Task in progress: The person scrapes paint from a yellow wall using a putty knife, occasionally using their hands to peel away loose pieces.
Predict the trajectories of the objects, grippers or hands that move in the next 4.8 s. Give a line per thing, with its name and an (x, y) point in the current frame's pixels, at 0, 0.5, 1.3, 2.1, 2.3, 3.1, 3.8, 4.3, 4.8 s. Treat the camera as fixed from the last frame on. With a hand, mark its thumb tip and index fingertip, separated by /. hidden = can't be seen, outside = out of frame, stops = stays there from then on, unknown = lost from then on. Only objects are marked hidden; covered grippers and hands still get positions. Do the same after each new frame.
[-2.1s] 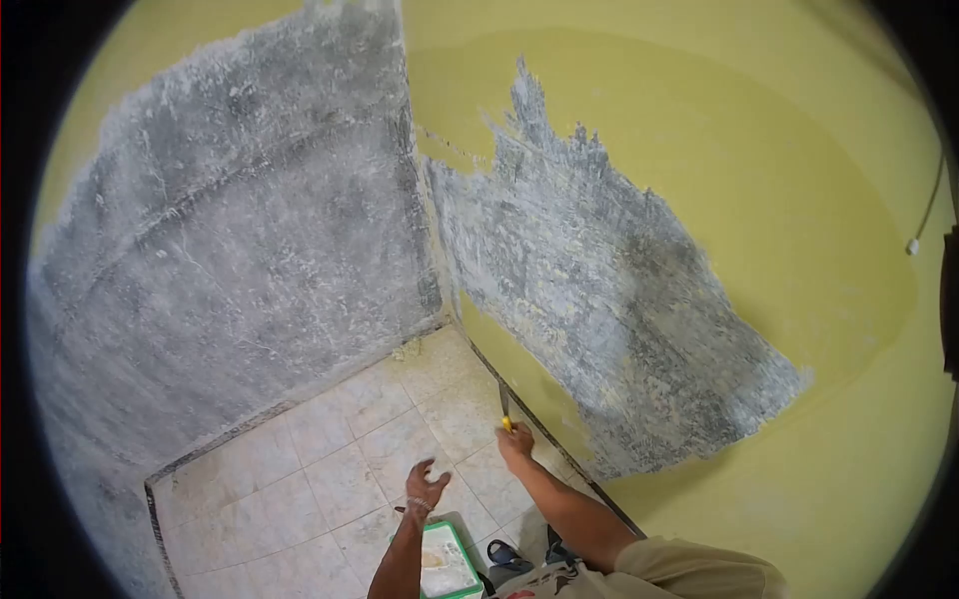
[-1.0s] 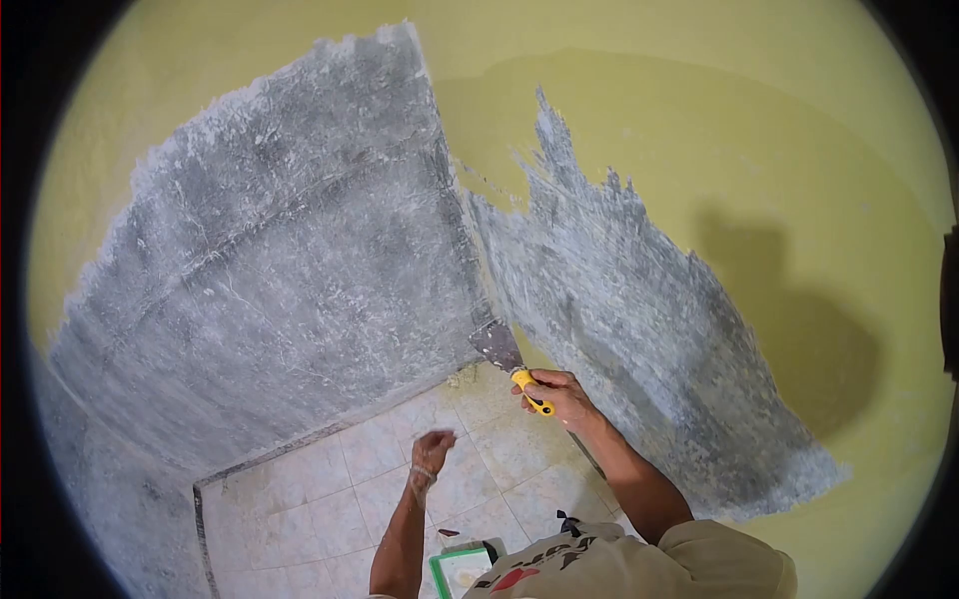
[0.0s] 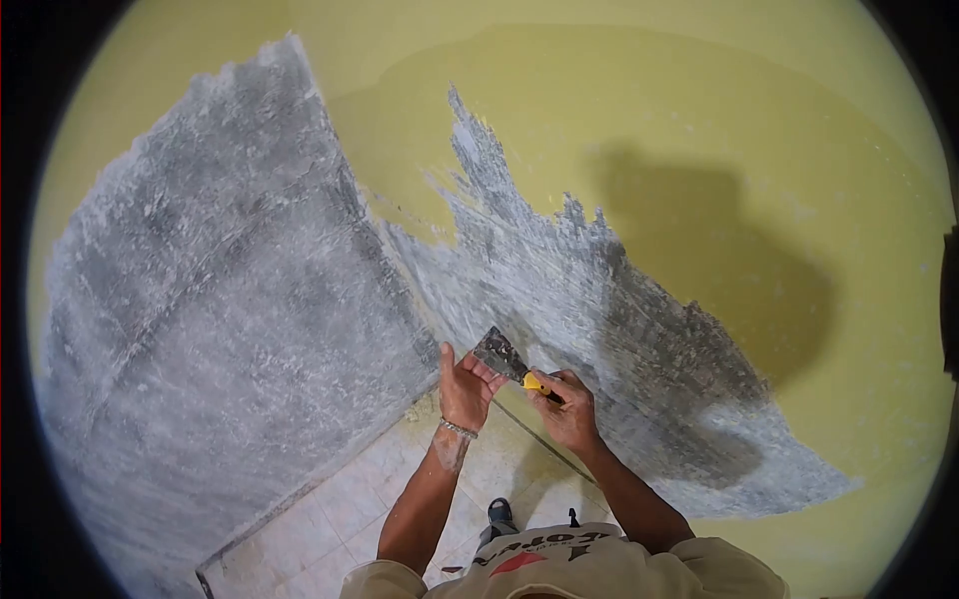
putty knife with yellow handle: (524, 376) (465, 360) (520, 360) (450, 386) (428, 385) (394, 369) (377, 359) (381, 358) (382, 349)
left hand: (467, 349)/(485, 346) (450, 335)/(450, 335) (492, 327)/(494, 330) (436, 349)/(438, 352) (413, 347)/(417, 351) (384, 343)/(386, 342) (355, 357)/(357, 349) (359, 362)/(359, 354) (362, 334)/(365, 333)
right hand: (536, 394)/(537, 371) (471, 379)/(473, 356) (525, 378)/(532, 358) (445, 401)/(454, 391) (422, 398)/(434, 391) (402, 379)/(397, 375) (397, 361)/(395, 354) (400, 356)/(397, 350) (391, 364)/(396, 355)

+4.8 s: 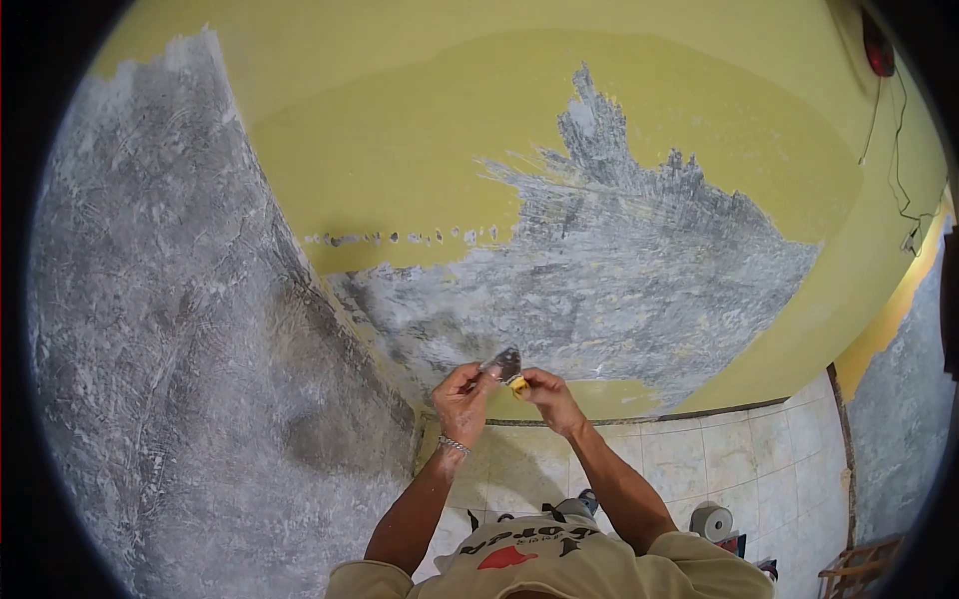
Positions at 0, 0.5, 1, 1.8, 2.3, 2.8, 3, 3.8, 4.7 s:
putty knife with yellow handle: (514, 379) (533, 349) (532, 294) (462, 298) (470, 306) (457, 299) (444, 298) (430, 294) (418, 297)
left hand: (497, 373)/(492, 373) (482, 323)/(489, 325) (525, 288)/(500, 277) (462, 289)/(445, 283) (448, 293)/(460, 299) (436, 276)/(446, 281) (421, 274)/(431, 281) (408, 272)/(419, 278) (401, 273)/(410, 281)
right hand: (524, 390)/(515, 381) (537, 368)/(539, 339) (544, 305)/(531, 286) (478, 313)/(471, 301) (476, 310)/(473, 301) (462, 305)/(457, 297) (452, 307)/(451, 302) (434, 298)/(431, 295) (424, 304)/(423, 297)

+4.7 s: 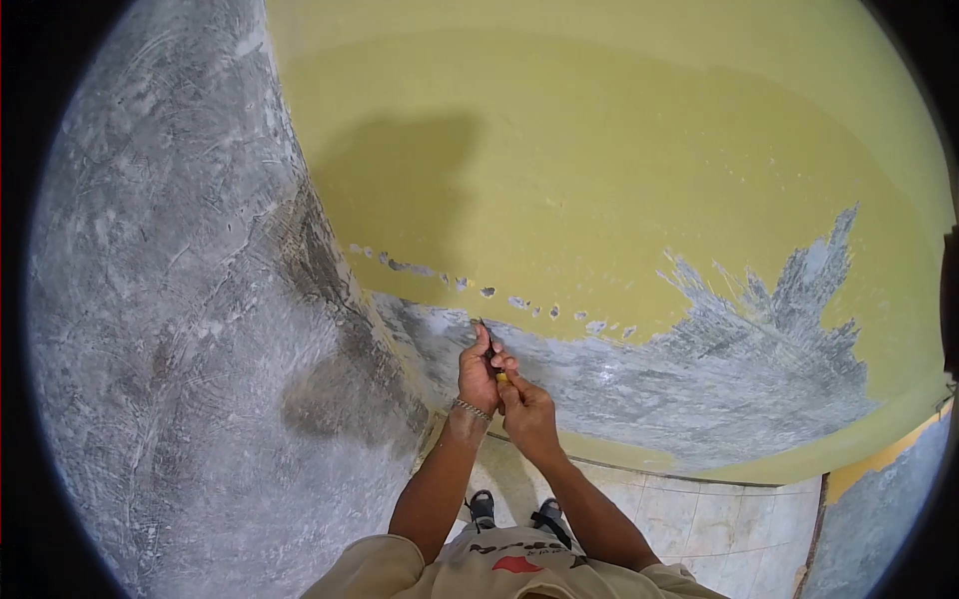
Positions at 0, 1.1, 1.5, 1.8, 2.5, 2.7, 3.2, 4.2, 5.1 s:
putty knife with yellow handle: (498, 371) (490, 360) (493, 365) (483, 360) (477, 361) (458, 354) (538, 409) (620, 416) (592, 396)
left hand: (479, 328)/(490, 343) (466, 318)/(481, 336) (467, 322)/(483, 340) (457, 315)/(475, 337) (452, 314)/(468, 333) (435, 317)/(451, 336) (516, 354)/(530, 376) (601, 364)/(610, 382) (562, 348)/(577, 362)
right hand: (507, 388)/(504, 372) (502, 376)/(497, 365) (503, 379)/(500, 365) (493, 374)/(491, 363) (484, 374)/(481, 357) (465, 364)/(463, 352) (541, 430)/(541, 401) (631, 419)/(617, 410) (606, 403)/(589, 404)

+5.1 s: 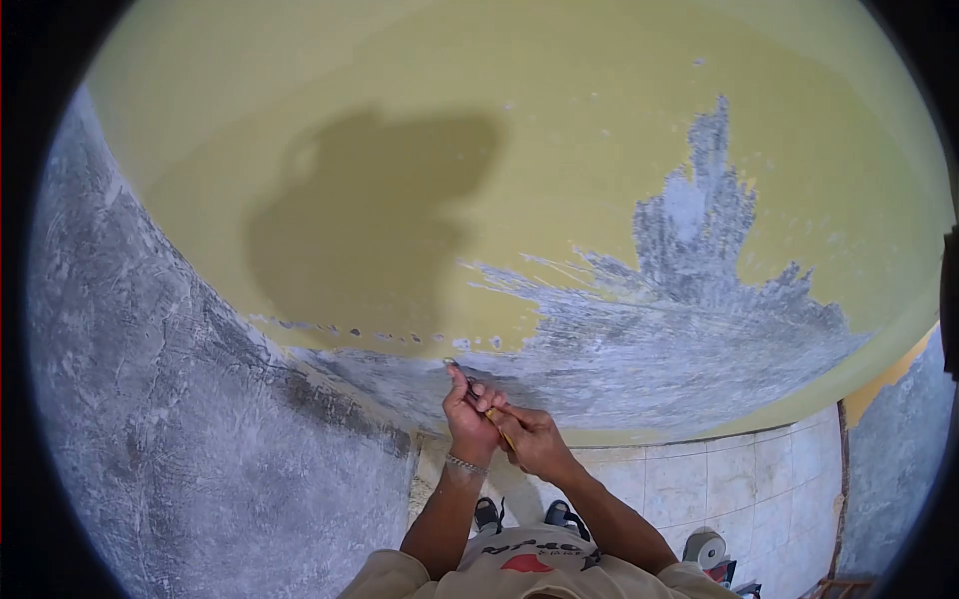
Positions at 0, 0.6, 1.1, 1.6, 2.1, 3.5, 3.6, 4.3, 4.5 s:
putty knife with yellow handle: (489, 410) (447, 405) (462, 409) (459, 412) (415, 401) (528, 399) (532, 400) (551, 438) (541, 448)
left hand: (448, 368)/(467, 379) (408, 363)/(428, 385) (428, 360)/(444, 375) (420, 359)/(438, 385) (381, 359)/(400, 369) (483, 361)/(512, 383) (480, 360)/(511, 381) (512, 402)/(495, 389) (520, 399)/(507, 379)
right hand: (500, 418)/(487, 419) (454, 414)/(447, 411) (468, 412)/(459, 410) (460, 417)/(454, 417) (425, 411)/(419, 405) (552, 414)/(540, 396) (553, 414)/(540, 396) (567, 444)/(548, 427) (559, 451)/(538, 436)

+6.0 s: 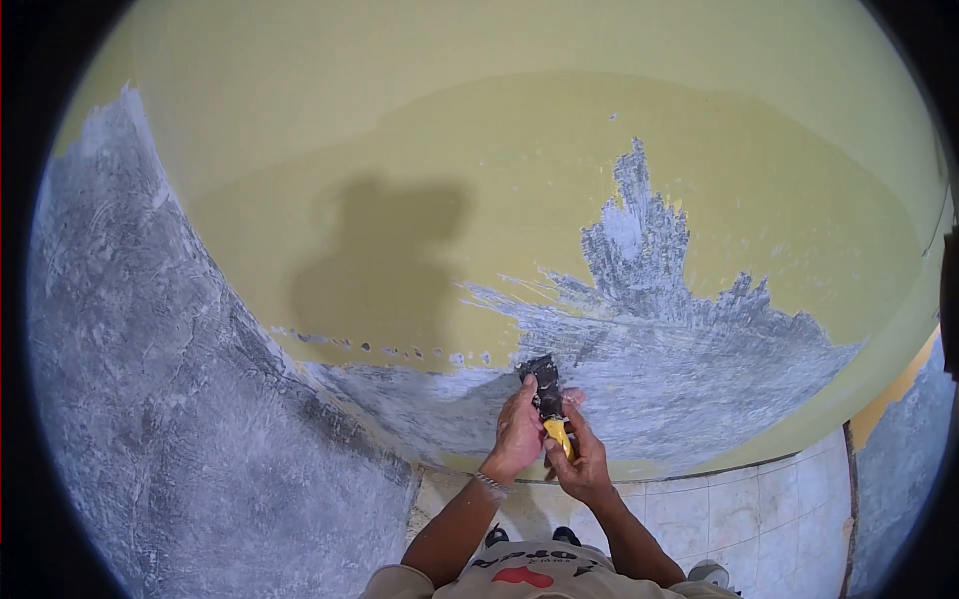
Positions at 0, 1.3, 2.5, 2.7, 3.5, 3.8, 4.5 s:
putty knife with yellow handle: (551, 416) (553, 406) (540, 372) (552, 390) (549, 409) (543, 403) (536, 411)
left hand: (532, 378)/(565, 388) (523, 353)/(554, 379) (514, 331)/(552, 351) (523, 341)/(559, 366) (523, 367)/(546, 386) (517, 358)/(541, 383) (511, 360)/(536, 376)
right hand: (551, 445)/(560, 413) (560, 418)/(562, 393) (554, 402)/(556, 373) (562, 411)/(563, 383) (555, 428)/(557, 406) (552, 428)/(553, 403) (540, 443)/(546, 411)

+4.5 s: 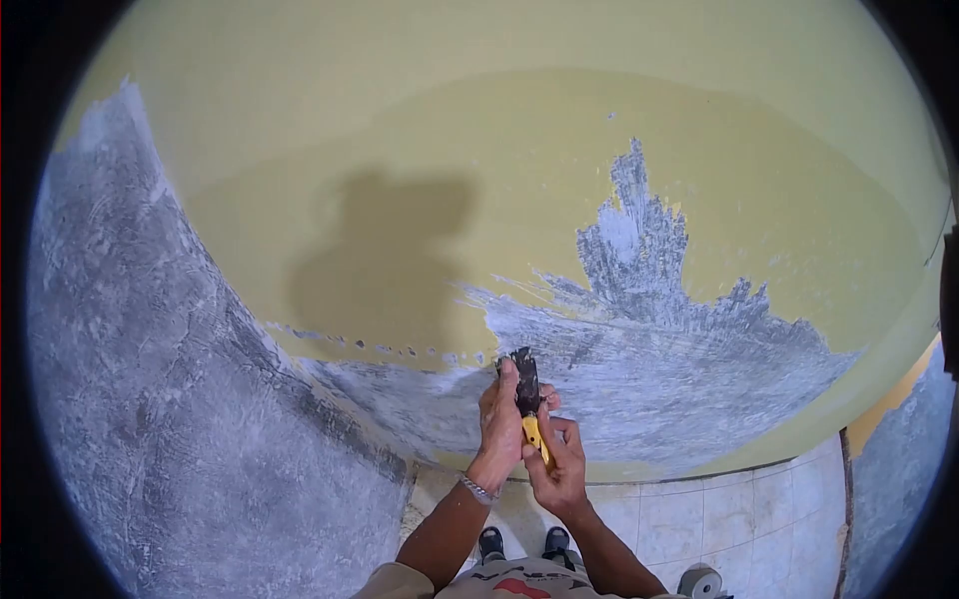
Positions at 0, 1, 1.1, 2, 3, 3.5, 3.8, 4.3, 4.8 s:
putty knife with yellow handle: (529, 413) (526, 395) (522, 386) (516, 369) (535, 418) (532, 411) (526, 411) (523, 409) (518, 407)
left hand: (505, 361)/(530, 377) (496, 337)/(527, 376) (491, 334)/(528, 370) (479, 328)/(528, 384) (508, 376)/(548, 413) (497, 373)/(545, 405) (495, 368)/(544, 397) (494, 363)/(533, 400) (491, 355)/(533, 375)
right hand: (532, 445)/(539, 413) (532, 426)/(537, 415) (527, 420)/(534, 407) (530, 419)/(528, 419) (542, 446)/(542, 446) (536, 444)/(537, 445) (532, 440)/(535, 435) (530, 433)/(537, 433) (522, 432)/(530, 437)

